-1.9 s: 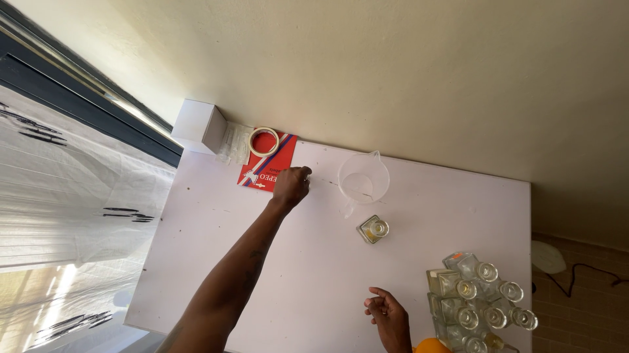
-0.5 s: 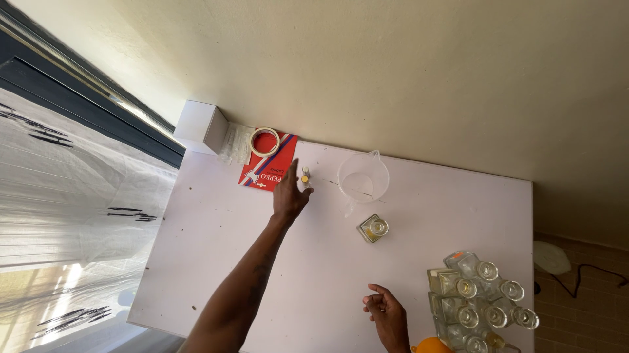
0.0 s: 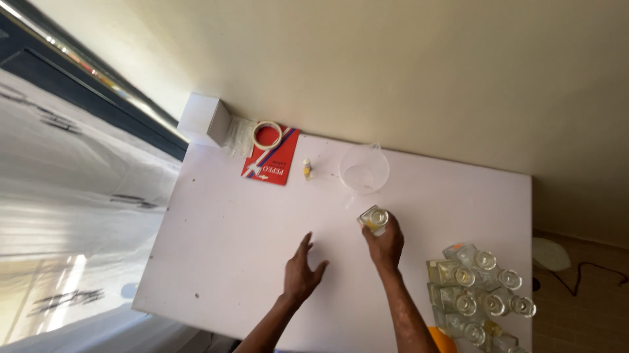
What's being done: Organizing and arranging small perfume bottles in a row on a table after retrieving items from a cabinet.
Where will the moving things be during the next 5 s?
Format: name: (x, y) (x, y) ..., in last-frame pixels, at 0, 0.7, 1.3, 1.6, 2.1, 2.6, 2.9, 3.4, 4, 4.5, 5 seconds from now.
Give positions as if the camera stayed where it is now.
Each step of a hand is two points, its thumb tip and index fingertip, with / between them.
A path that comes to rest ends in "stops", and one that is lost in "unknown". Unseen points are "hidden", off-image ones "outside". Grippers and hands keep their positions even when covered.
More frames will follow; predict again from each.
square glass bottle with yellow label: (374, 220) (319, 230) (284, 209) (270, 207) (261, 212) stops
square glass bottle, yellowish tint: (450, 274) (450, 274) (450, 274) (450, 274) (447, 271) (349, 250) (282, 219) stops
square clear glass bottle: (452, 300) (452, 300) (452, 300) (452, 300) (452, 300) (452, 300) (452, 300) (452, 300) (449, 295) (406, 280) (311, 234)
left hand: (324, 260)/(306, 231) (319, 247)/(309, 218) (291, 220)/(277, 205) (282, 215)/(263, 201) (282, 248)/(235, 236) (317, 304)/(287, 279) (314, 308)/(288, 282) (313, 312)/(291, 283) (334, 324)/(308, 298) outside/(300, 333) outside/(304, 336)
right hand: (361, 225)/(380, 210) (312, 248)/(322, 220) (365, 301)/(369, 287) (456, 299)/(461, 295) (449, 276)/(461, 258) (351, 253)/(355, 241) (295, 227)/(285, 213) (295, 237)/(290, 199) (443, 302)/(447, 275) (412, 275)/(411, 265) (304, 232)/(314, 215)

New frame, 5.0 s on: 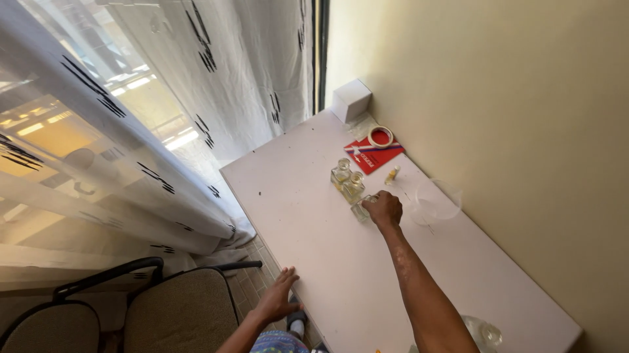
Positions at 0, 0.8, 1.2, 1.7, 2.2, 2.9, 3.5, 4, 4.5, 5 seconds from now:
square clear glass bottle: outside outside outside (418, 347) (375, 231) (372, 215) stops
square glass bottle with orange sticker: (482, 332) (482, 332) (482, 332) (482, 332) (482, 332) (482, 332) (468, 326) (442, 296) (386, 243) (387, 230)
left hand: (301, 308)/(298, 276) (305, 310)/(303, 279) (308, 316)/(307, 287) (307, 313)/(305, 285) (301, 314)/(301, 288) (297, 314)/(299, 292) stops
right hand: (361, 204)/(374, 201) (373, 273)/(388, 257) outside (419, 345)/(428, 338) (378, 233)/(387, 224) (363, 212)/(383, 202) (466, 314)/(488, 306) (449, 299)/(455, 290) (393, 240)/(392, 232) (391, 239)/(417, 221)

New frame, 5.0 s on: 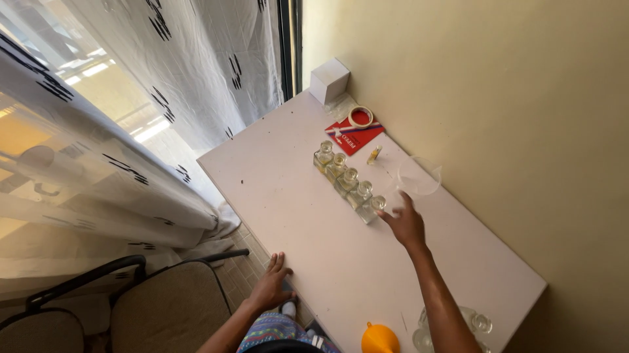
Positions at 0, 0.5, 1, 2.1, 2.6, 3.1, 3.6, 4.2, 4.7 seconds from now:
square clear glass bottle: (473, 320) (465, 318) (455, 298) (384, 226) stops
square glass bottle with brown label: (446, 327) (446, 327) (446, 327) (446, 327) (437, 322) (408, 261) (393, 244) stops
round ribbed glass bottle: (424, 339) (424, 339) (424, 339) (424, 339) (424, 339) (424, 339) (427, 341) (431, 344) (418, 326)
gold cap with pale yellow tip: (443, 350) (443, 350) (443, 350) (443, 350) (443, 350) hidden hidden (444, 351) (435, 332)
left hand: (293, 299)/(292, 279) (324, 288)/(324, 264) (369, 307)/(370, 281) (328, 301)/(330, 279) (322, 307)/(326, 281) (321, 312)/(327, 285) (325, 312)/(330, 285) outside/(406, 344) (393, 341)/(393, 303)
right hand: (378, 217)/(401, 199) (465, 309)/(489, 310) (455, 298)/(465, 289) (401, 251)/(423, 231) (433, 328)/(445, 317) (408, 262)/(420, 261) (384, 234)/(402, 238) (431, 347)/(447, 337) (424, 329)/(430, 328)

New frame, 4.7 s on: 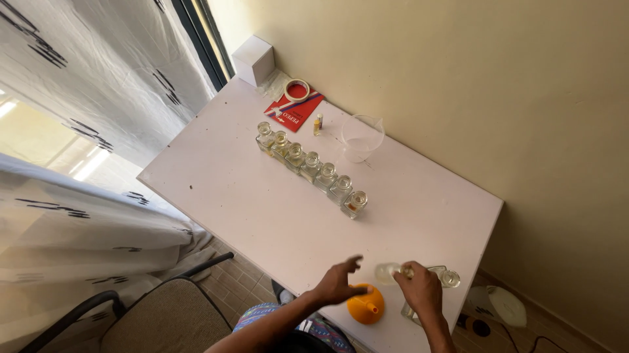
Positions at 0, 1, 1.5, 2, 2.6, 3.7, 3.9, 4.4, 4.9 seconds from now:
round ribbed glass bottle: (391, 273) (323, 246) (310, 247) (313, 244) (314, 248) (295, 230) stops
gold cap with pale yellow tip: (407, 273) (376, 236) (379, 246) (375, 254) (361, 262) (324, 233) (318, 232) (323, 232) (323, 232)
left hand: (368, 293)/(363, 259) (319, 234)/(326, 248) (308, 235)/(317, 244) (303, 245)/(317, 236) (315, 260)/(322, 235) (299, 243)/(297, 219) (298, 244)/(296, 219) (300, 246)/(291, 219) (294, 250)/(288, 219)
right hand: (396, 273)/(402, 271) (375, 241)/(376, 232) (374, 253)/(379, 240) (365, 254)/(373, 246) (351, 266)/(359, 258) (320, 238)/(325, 232) (314, 236)/(318, 229) (360, 266)/(368, 251) (417, 311)/(428, 307)

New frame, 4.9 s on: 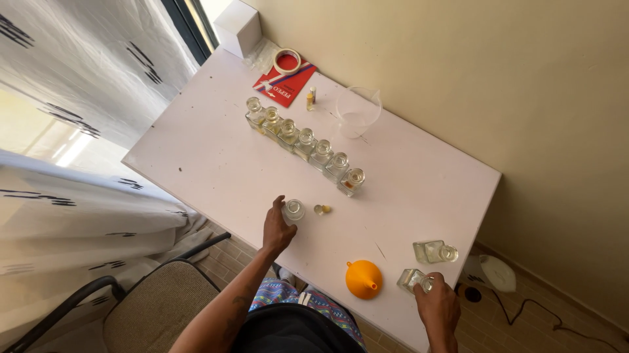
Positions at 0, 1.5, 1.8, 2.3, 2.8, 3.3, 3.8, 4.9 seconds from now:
round ribbed glass bottle: (294, 210) (259, 186) stops
square clear glass bottle: (414, 281) (293, 193) stops
square clear glass bottle: (434, 252) (434, 252) (431, 252) (412, 245) (317, 247) (275, 225) (267, 207) hidden
clear glass stopper: (449, 254) (449, 254) (447, 254) (422, 245) (325, 243) (350, 212) (340, 216) (335, 209)
left hand: (292, 229)/(284, 199) (270, 197)/(252, 172) (270, 209)/(245, 188) (281, 233)/(273, 220) (324, 261)/(321, 227) (292, 235)/(270, 210) (284, 219)/(257, 192) (303, 195)/(279, 163)
right hand: (416, 286)/(427, 281) (323, 220)/(332, 201) (428, 246)/(456, 235) (408, 244)/(424, 241) (309, 243)/(326, 236) (338, 215)/(347, 207) (337, 221)/(342, 210) (349, 175)/(363, 166)

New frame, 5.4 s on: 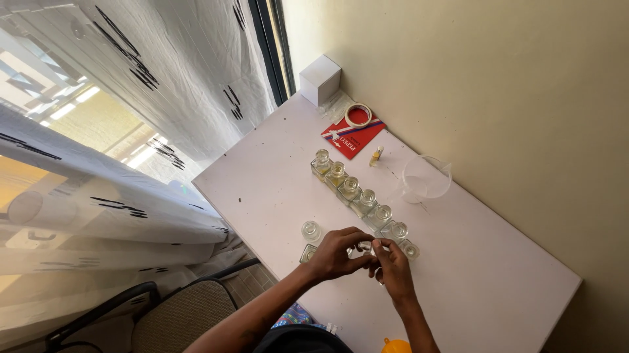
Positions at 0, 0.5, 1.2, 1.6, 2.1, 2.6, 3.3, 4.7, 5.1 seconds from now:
clear glass stopper: (365, 247) hidden hidden (328, 216) (328, 216) (328, 216) (328, 216) hidden hidden
clear glass stopper: (399, 229) (399, 229) (399, 229) (402, 222) (372, 263) (363, 262) stops
clear glass stopper: (368, 197) (368, 197) (368, 197) (368, 197) (350, 200) (333, 203) (313, 206) (313, 201) (313, 201)
clear glass stopper: (383, 213) (383, 213) (383, 213) (383, 213) (383, 213) (383, 213) (383, 213) (362, 213) (346, 225)
left hand: (373, 256)/(372, 239) (330, 216)/(331, 211) (344, 224)/(337, 211) (372, 224)/(371, 204) (383, 218)/(381, 205) (332, 214)/(333, 195) (319, 215)/(309, 203) (356, 221)/(361, 204) (344, 231)/(345, 220)
right hand: (374, 242)/(370, 244) (396, 253)/(403, 247) (389, 239)/(409, 226) (392, 227)/(406, 216) (363, 266)/(375, 255) (353, 267)/(368, 256) (376, 242)/(378, 235) (353, 219)/(367, 210) (354, 226)/(363, 220)

